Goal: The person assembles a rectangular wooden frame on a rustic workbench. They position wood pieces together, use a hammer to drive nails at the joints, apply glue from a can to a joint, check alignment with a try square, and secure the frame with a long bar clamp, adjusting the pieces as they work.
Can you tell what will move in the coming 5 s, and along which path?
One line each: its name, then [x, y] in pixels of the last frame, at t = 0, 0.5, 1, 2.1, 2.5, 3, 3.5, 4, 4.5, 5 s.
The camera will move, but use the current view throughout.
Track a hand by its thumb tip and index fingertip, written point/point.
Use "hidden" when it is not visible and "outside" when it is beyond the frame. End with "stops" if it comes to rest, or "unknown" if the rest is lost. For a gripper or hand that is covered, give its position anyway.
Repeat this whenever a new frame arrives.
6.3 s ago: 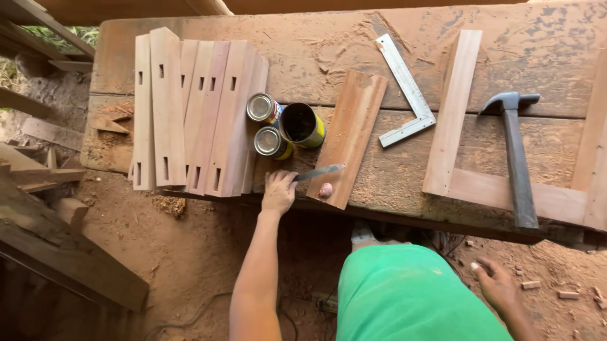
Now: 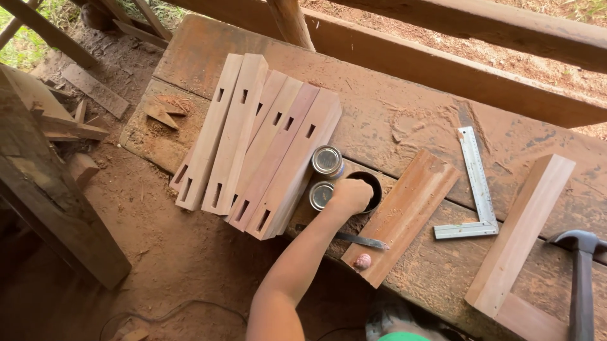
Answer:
claw hammer: [581, 279] [581, 279] [581, 279] [581, 279] [563, 301] [603, 325] outside outside outside outside
bunch of small nails: hidden hidden hidden [463, 300] [467, 300] [462, 294] [485, 290] [486, 290] [487, 291] hidden
left hand: [362, 193]/[362, 201] [360, 181]/[359, 181] [351, 195]/[345, 194] [464, 305]/[466, 296] [468, 294]/[469, 289] [462, 289]/[462, 285] [490, 291]/[491, 286] [489, 289]/[492, 286] [489, 291]/[492, 287] [495, 298]/[504, 293]

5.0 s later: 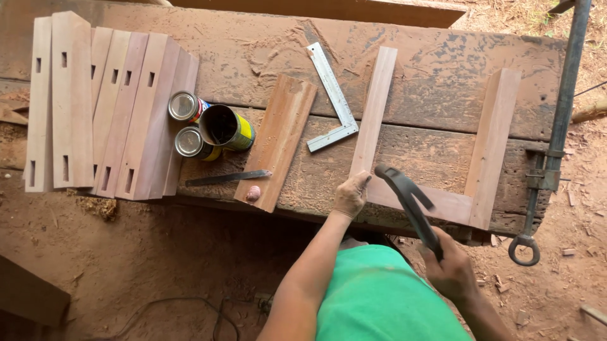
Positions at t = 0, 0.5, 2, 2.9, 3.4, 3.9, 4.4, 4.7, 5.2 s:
claw hammer: [415, 210] [409, 205] [400, 210] [421, 226] [420, 224] [407, 213] [395, 215] [424, 211] [434, 235]
left hand: [366, 181]/[369, 173] [364, 182]/[369, 173] [363, 180]/[368, 170] [357, 187]/[358, 183] [357, 188]/[358, 184] [360, 192]/[364, 185] [360, 192]/[364, 182] [358, 189]/[361, 183] [351, 185]/[356, 178]
right hand: [422, 248]/[426, 231] [422, 244]/[425, 228] [413, 240]/[418, 231] [426, 259]/[429, 247] [426, 257]/[426, 246] [417, 250]/[420, 237] [412, 247]/[416, 240] [428, 250]/[431, 248] [434, 270]/[437, 269]

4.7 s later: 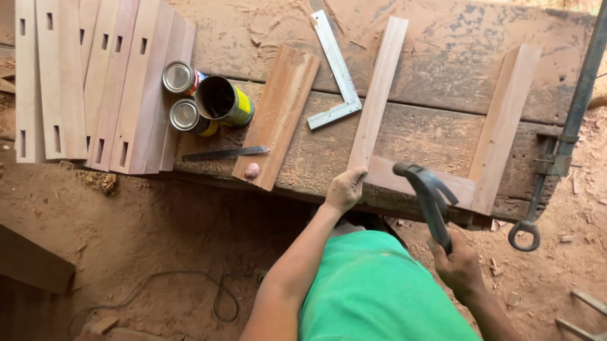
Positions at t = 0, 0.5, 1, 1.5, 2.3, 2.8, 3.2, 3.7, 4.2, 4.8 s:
claw hammer: [430, 206] [439, 229] [416, 218] [395, 205] [397, 203] [422, 220] [426, 219] [426, 217] [406, 211] [395, 203]
bunch of small nails: hidden [355, 174] [356, 174] [354, 175] [351, 176] [340, 159] [355, 173] [355, 175] hidden hidden
left hand: [362, 179]/[365, 174] [355, 174]/[360, 167] [354, 175]/[355, 172] [351, 176]/[354, 174] [350, 174]/[350, 174] [342, 164]/[345, 161] [357, 174]/[358, 171] [358, 175]/[359, 172] [362, 182]/[365, 175] [358, 178]/[364, 171]
right hand: [432, 245]/[434, 243] [437, 264]/[439, 261] [418, 251]/[419, 245] [399, 241]/[403, 235] [391, 237]/[397, 233] [416, 254]/[416, 255] [424, 252]/[422, 247] [425, 249]/[424, 243] [417, 248]/[418, 234] [410, 233]/[414, 224]

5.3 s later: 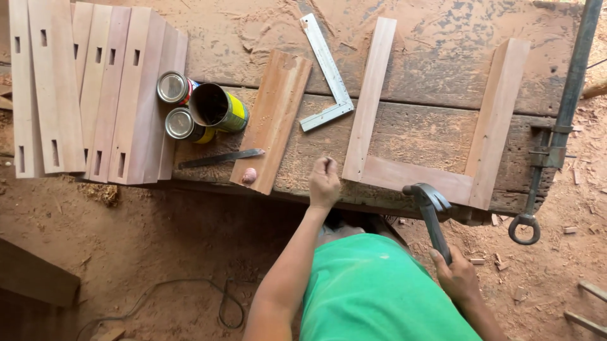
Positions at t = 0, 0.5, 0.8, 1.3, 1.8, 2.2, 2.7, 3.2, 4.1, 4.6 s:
claw hammer: [432, 222] [426, 223] [422, 223] [495, 239] [504, 223] [509, 235] [511, 238] [504, 233] [522, 238] [522, 239]
bunch of small nails: [328, 164] [354, 183] [366, 195] [422, 201] [424, 186] [466, 194] [480, 198] [478, 195] hidden hidden
left hand: [333, 164]/[335, 162] [360, 186]/[357, 184] [368, 197]/[366, 194] [422, 206]/[417, 200] [432, 195]/[424, 190] [475, 197]/[476, 193] [484, 200]/[488, 194] [483, 198]/[483, 195] [485, 203]/[491, 200] [488, 208]/[497, 200]
right hand: [434, 251]/[435, 248] [424, 260]/[428, 259] [415, 254]/[417, 252] [493, 270]/[489, 265] [501, 258]/[502, 258] [502, 265]/[503, 267] [505, 265]/[504, 263] [501, 263]/[500, 261] [523, 271]/[520, 266] [533, 275]/[534, 266]

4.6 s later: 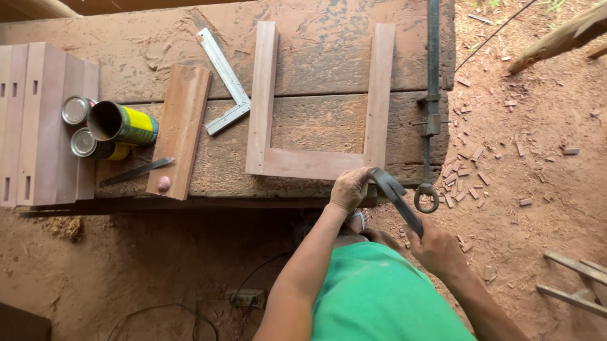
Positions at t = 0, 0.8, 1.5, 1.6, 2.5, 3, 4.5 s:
claw hammer: [398, 201] [427, 223] [416, 197] [437, 198] [433, 219] [429, 220] [416, 182]
bunch of small nails: hidden [362, 165] hidden hidden [357, 151] [360, 153] hidden
left hand: [368, 177]/[372, 168] [365, 167]/[367, 162] [367, 173]/[371, 166] [368, 174]/[372, 167] [360, 153]/[364, 149] [364, 155]/[365, 151] [363, 158]/[369, 151]
right hand: [410, 233]/[414, 226] [430, 255]/[428, 251] [419, 231]/[419, 226] [430, 234]/[430, 225] [432, 250]/[430, 253] [430, 253]/[428, 253] [412, 211]/[419, 218]

